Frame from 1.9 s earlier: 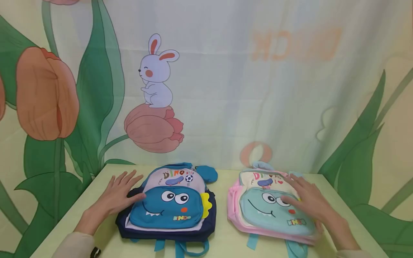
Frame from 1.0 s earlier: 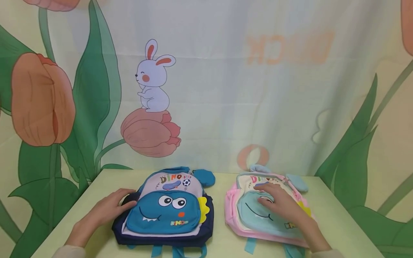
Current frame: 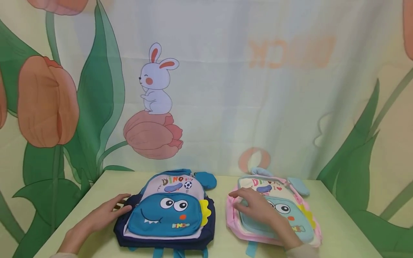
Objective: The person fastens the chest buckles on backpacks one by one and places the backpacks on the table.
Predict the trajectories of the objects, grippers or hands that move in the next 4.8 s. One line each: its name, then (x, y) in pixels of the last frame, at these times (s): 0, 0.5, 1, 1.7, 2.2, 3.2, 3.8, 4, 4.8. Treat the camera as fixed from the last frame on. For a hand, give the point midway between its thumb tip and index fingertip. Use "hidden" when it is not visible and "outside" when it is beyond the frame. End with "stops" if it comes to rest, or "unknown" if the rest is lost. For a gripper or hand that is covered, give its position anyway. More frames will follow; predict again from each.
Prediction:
left hand: (138, 195) (136, 196) (138, 196) (139, 197) (139, 197) (140, 197) (141, 196) (141, 197) (143, 184)
right hand: (229, 194) (223, 196) (219, 196) (212, 200) (209, 203) (209, 205) stops

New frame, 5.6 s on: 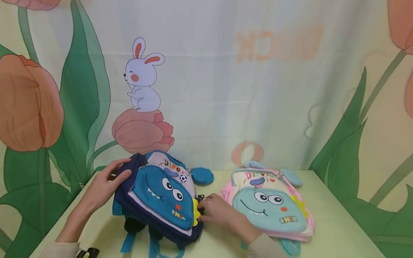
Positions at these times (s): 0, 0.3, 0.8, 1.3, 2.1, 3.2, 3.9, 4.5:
navy and teal dinosaur backpack: (161, 197) (159, 193) (156, 191) (156, 190) (159, 191) (172, 191) (175, 191) (176, 191)
left hand: (136, 163) (138, 158) (145, 156) (150, 156) (160, 157) (188, 158) (194, 160) (186, 165)
right hand: (198, 208) (194, 209) (185, 213) (180, 216) (197, 181) (188, 153) stops

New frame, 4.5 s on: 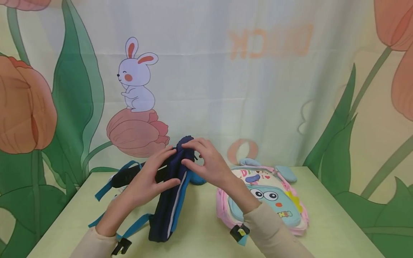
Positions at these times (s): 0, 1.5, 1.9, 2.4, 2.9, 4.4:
navy and teal dinosaur backpack: (171, 188) (179, 192) (181, 194) (181, 194) (178, 197) (160, 204)
left hand: (181, 163) (172, 202) (173, 205) (174, 207) (170, 208) (148, 224)
right hand: (184, 153) (201, 160) (205, 166) (211, 169) (211, 175) (201, 204)

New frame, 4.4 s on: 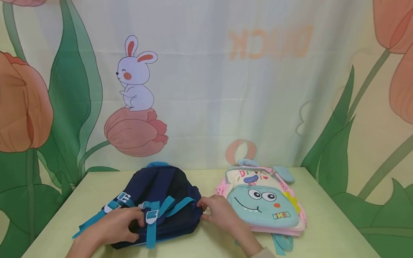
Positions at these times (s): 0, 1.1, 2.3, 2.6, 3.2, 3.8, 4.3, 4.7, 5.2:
left hand: (146, 225) (146, 216) (137, 195) (137, 195) (135, 197) (136, 198) (138, 198) (141, 197) (145, 196)
right hand: (200, 205) (198, 204) (167, 193) (159, 196) (152, 200) (151, 204) (158, 191) stops

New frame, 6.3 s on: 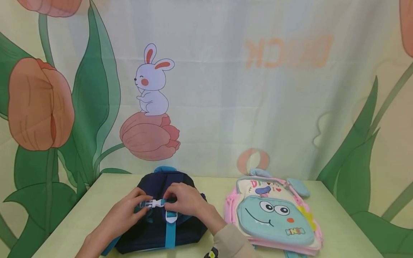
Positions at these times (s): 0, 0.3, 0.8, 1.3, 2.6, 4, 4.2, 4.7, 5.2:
left hand: (156, 198) (156, 198) (156, 199) (159, 200) (160, 199) (179, 207) (186, 209) (198, 211) (216, 211)
right hand: (169, 197) (169, 197) (169, 198) (168, 198) (167, 196) (204, 188) (211, 188) (229, 189) (250, 196)

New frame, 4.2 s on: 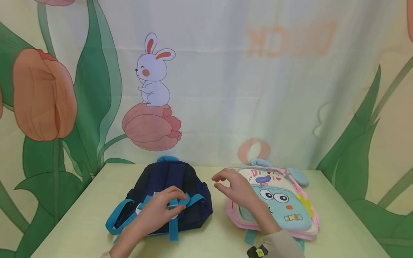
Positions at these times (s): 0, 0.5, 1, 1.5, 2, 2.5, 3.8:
left hand: (188, 198) (200, 199) (218, 199) (227, 202) (234, 198) (233, 202) (235, 203)
right hand: (213, 178) (229, 179) (250, 186) (260, 188) (272, 186) (279, 186) (289, 194)

